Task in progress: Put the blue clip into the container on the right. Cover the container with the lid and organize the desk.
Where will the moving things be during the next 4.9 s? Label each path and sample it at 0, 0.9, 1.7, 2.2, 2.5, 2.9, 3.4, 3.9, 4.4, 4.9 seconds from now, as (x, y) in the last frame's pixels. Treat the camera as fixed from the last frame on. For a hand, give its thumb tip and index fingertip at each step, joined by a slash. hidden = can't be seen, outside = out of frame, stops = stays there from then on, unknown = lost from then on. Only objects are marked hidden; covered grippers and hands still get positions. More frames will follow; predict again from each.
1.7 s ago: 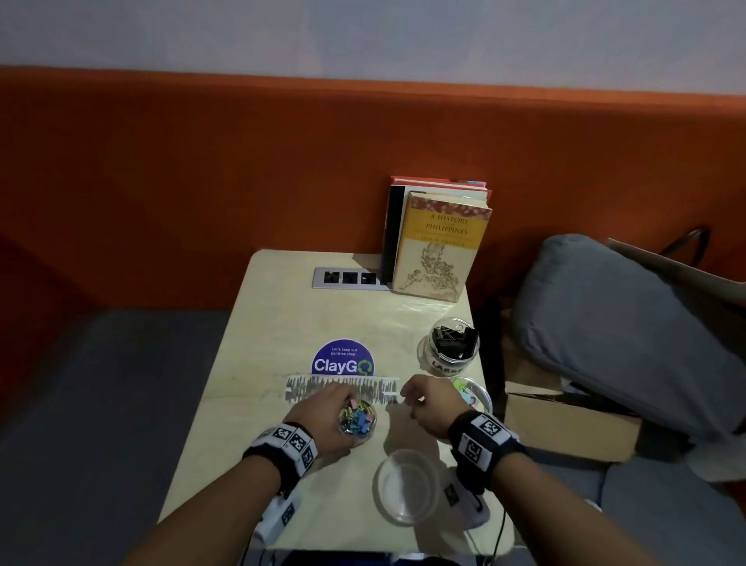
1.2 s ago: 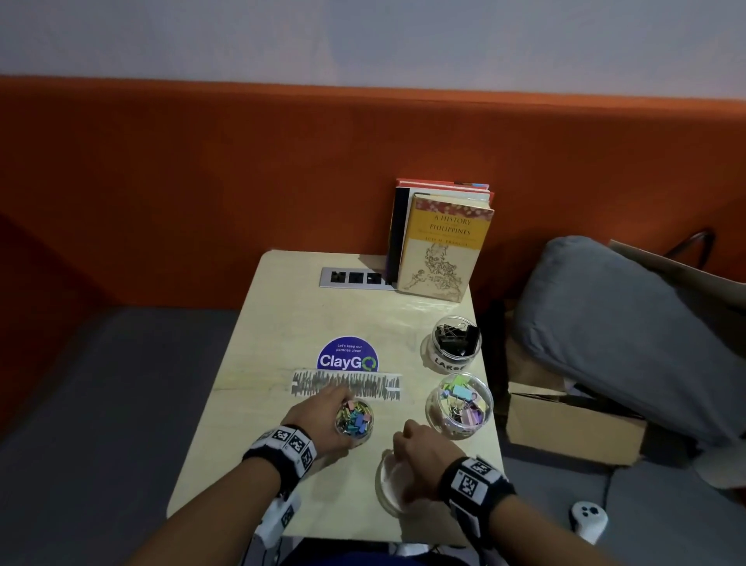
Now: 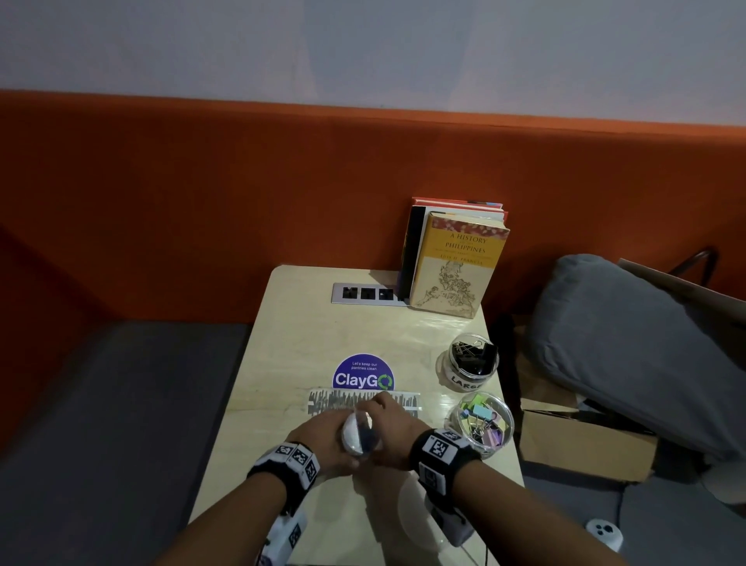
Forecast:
small clear container of colorful clips: (359, 436) (353, 437) (374, 418) (393, 421) (449, 465) (496, 501) (492, 496) (495, 497) (495, 497) hidden
clear container of pastel binder clips: (480, 424) (480, 424) (480, 424) (480, 424) (480, 424) (480, 424) (480, 424) (482, 423) (458, 424) (387, 412)
small clear round lid: (358, 432) (350, 431) (372, 406) (393, 413) (452, 458) (499, 497) (496, 492) (498, 495) (498, 495) hidden
clear round lid: (420, 512) (420, 512) (420, 512) (420, 512) (420, 512) (420, 512) (416, 483) (370, 430) (353, 418) (372, 381)
left hand: (360, 460)/(364, 426) (357, 462)/(363, 415) (379, 442)/(381, 411) (394, 445)/(397, 406) (435, 491)/(443, 428) (430, 489)/(440, 459) (408, 439)/(415, 441) (351, 403)/(364, 392) (331, 404)/(330, 397) (351, 380)/(355, 368)
right hand: (363, 453)/(358, 407) (357, 443)/(360, 430) (364, 412)/(396, 407) (399, 443)/(400, 397) (450, 484)/(455, 434) (496, 526)/(504, 470) (487, 474)/(488, 447) (509, 423)/(519, 419) (484, 423)/(497, 432) (411, 390)/(413, 397)

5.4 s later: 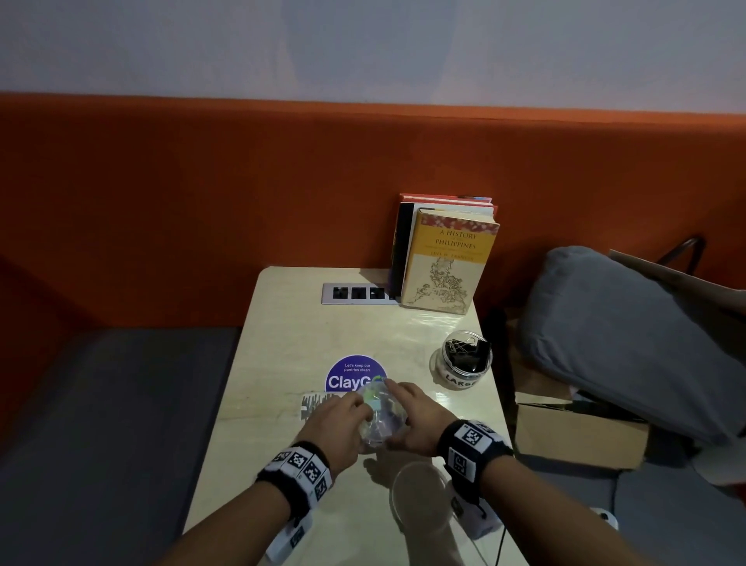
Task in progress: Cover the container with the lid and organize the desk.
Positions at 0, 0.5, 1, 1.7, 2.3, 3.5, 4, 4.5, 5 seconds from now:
clear container of pastel binder clips: (381, 418) (373, 415) (375, 419) (374, 419) (404, 415) (489, 417) stops
clear container of black binder clips: (463, 359) (463, 359) (463, 359) (463, 359) (463, 359) (464, 358) (406, 380) (366, 415) (369, 415)
clear round lid: (380, 408) (373, 409) (376, 412) (375, 413) (405, 409) (491, 413) stops
left hand: (361, 434)/(370, 414) (359, 434)/(366, 391) (368, 428)/(363, 385) (356, 428)/(353, 400) (385, 427)/(387, 398) (446, 379)/(443, 350) (401, 392)/(389, 358) (357, 423)/(349, 377) (365, 427)/(371, 377)
right hand: (385, 443)/(386, 377) (382, 433)/(383, 385) (389, 429)/(384, 379) (386, 432)/(381, 377) (418, 421)/(417, 381) (491, 367)/(495, 351) (425, 370)/(428, 353) (382, 401)/(389, 387) (413, 496)/(406, 442)

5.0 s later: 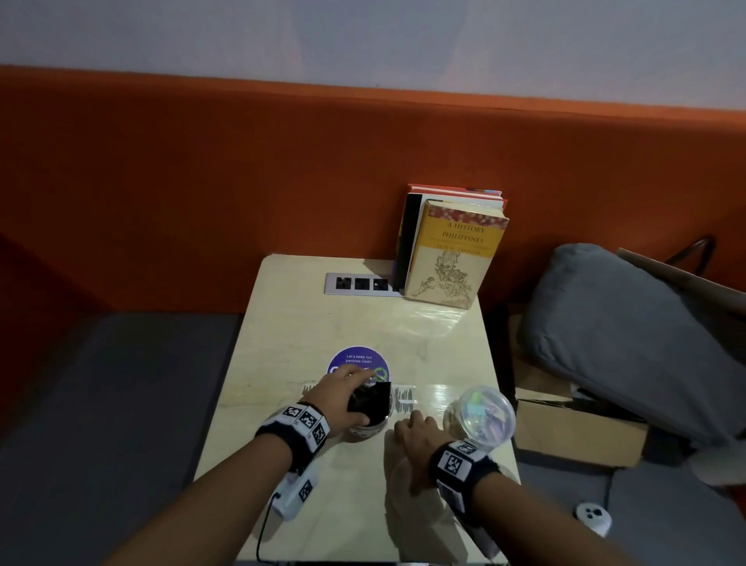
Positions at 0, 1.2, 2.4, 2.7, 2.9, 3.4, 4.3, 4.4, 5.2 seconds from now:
clear round lid: (415, 483) (415, 483) (415, 483) (415, 483) (415, 483) (406, 474) (409, 457) stops
black binder clip: hidden hidden hidden hidden hidden hidden (349, 393) (352, 379) (360, 359)
left hand: (366, 418)/(373, 369) (363, 394)/(360, 378) (353, 401)/(351, 401) (355, 401)/(357, 394) (351, 402)/(355, 395) (370, 423)/(365, 366) (349, 394)/(347, 382) (346, 382)/(346, 374) (351, 365)/(355, 357)
right hand: (412, 488)/(406, 435) (387, 384)/(391, 379) (389, 406)/(393, 393) (389, 410)/(395, 392) (387, 409)/(393, 391) (398, 468)/(411, 404) (380, 404)/(382, 393) (382, 392)/(385, 392) (377, 395)/(380, 380)

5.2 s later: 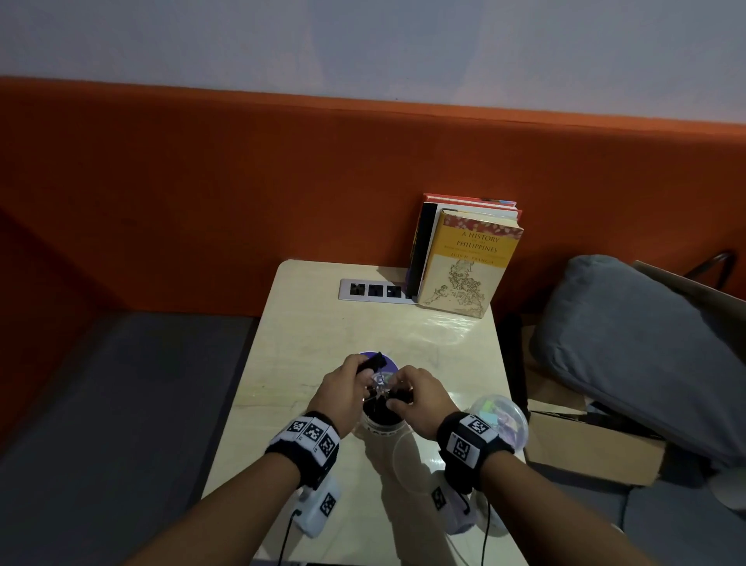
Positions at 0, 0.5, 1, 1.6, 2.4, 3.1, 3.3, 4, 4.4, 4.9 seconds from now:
clear container of black binder clips: (384, 410) (384, 410) (384, 410) (384, 410) (384, 410) (384, 410) (384, 410) (384, 410) (384, 410) (398, 406)
black binder clip: (373, 363) (379, 379) hidden hidden (369, 363) (375, 384) (373, 383) (386, 381) (394, 378) hidden
black binder clip: (402, 396) (415, 387) (417, 378) (429, 388) (432, 375) (401, 388) (408, 391) (403, 396) (405, 398) hidden
left hand: (364, 368)/(369, 361) (375, 383)/(373, 373) (379, 398)/(377, 384) (380, 392)/(384, 375) (367, 366)/(364, 365) (379, 391)/(382, 376) (378, 390)/(374, 376) (380, 412)/(387, 385) (388, 398)/(396, 385) (375, 399)/(384, 398)
right hand: (389, 399)/(392, 384) (414, 395)/(405, 380) (419, 391)/(412, 374) (439, 390)/(423, 376) (435, 377)/(430, 363) (399, 400)/(403, 384) (398, 403)/(415, 393) (395, 402)/(414, 395) (397, 410)/(415, 395) (396, 413)/(397, 381)

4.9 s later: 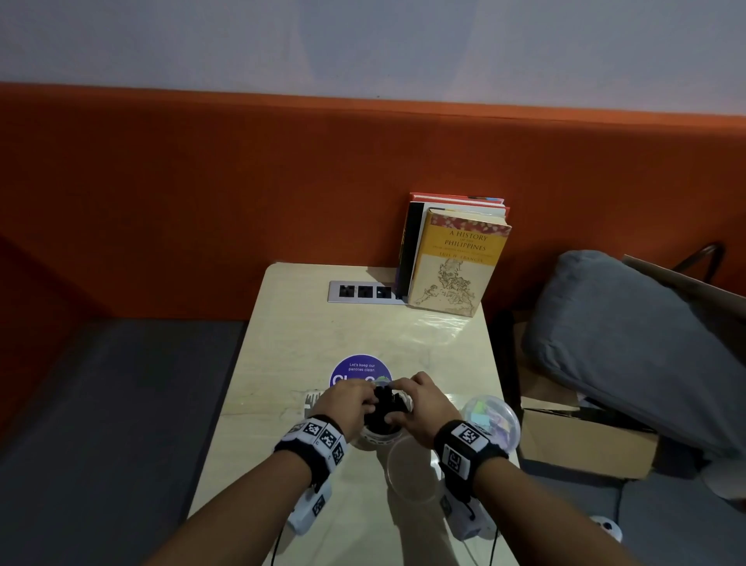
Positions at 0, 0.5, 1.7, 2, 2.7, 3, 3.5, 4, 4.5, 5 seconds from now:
clear round lid: (415, 468) (415, 468) (382, 381) (379, 402) (386, 410) (383, 412) (383, 411) (316, 410) (305, 407) (305, 407)
left hand: (365, 404)/(374, 402) (370, 411)/(366, 381) (359, 362)/(355, 385) (366, 404)/(362, 386) (371, 396)/(369, 389) (374, 390)/(372, 389) (371, 386)/(367, 389) (297, 392)/(292, 399) (377, 410)/(375, 389) (373, 408)/(386, 394)
right hand: (387, 417)/(388, 385) (397, 429)/(405, 379) (414, 381)/(403, 370) (391, 430)/(389, 403) (396, 408)/(393, 384) (401, 396)/(391, 389) (396, 395)/(394, 394) (381, 442)/(386, 378) (383, 439)/(388, 384) (381, 442)/(387, 385)

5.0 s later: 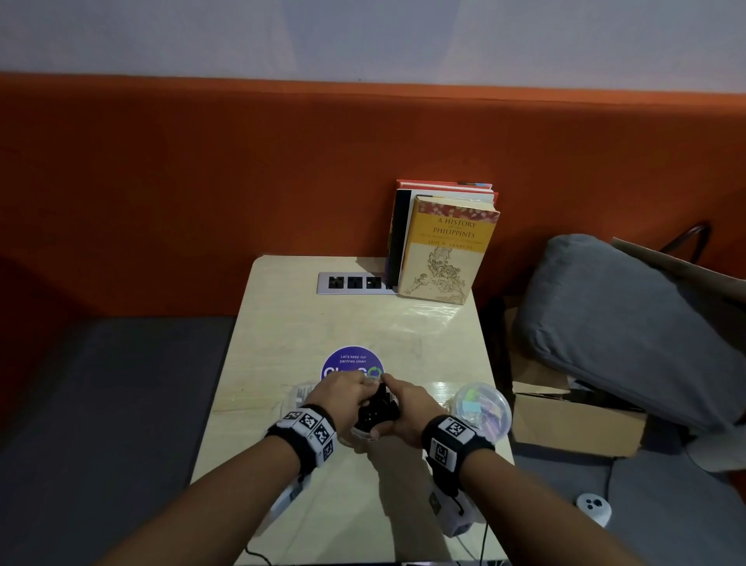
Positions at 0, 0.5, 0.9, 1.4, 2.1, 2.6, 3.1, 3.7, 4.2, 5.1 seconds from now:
clear container of black binder clips: (375, 412) (374, 413) (371, 415) (371, 416) (365, 411) (371, 409) (360, 408) stops
clear round lid: (296, 399) (296, 399) (296, 399) (296, 399) (311, 376) (367, 398) (359, 400) stops
left hand: (366, 399)/(378, 384) (366, 400)/(371, 388) (359, 396)/(369, 383) (357, 391)/(364, 385) (331, 397)/(308, 348) (370, 434)/(374, 368) (356, 411)/(356, 373) (353, 401)/(352, 372) (343, 393)/(342, 381) (341, 386)/(348, 380)
right hand: (374, 433)/(379, 375) (383, 416)/(376, 373) (373, 421)/(378, 379) (378, 434)/(381, 381) (381, 444)/(375, 374) (384, 398)/(371, 393) (380, 396)/(367, 387) (371, 398)/(366, 391) (369, 409)/(368, 367) (369, 400)/(363, 367)

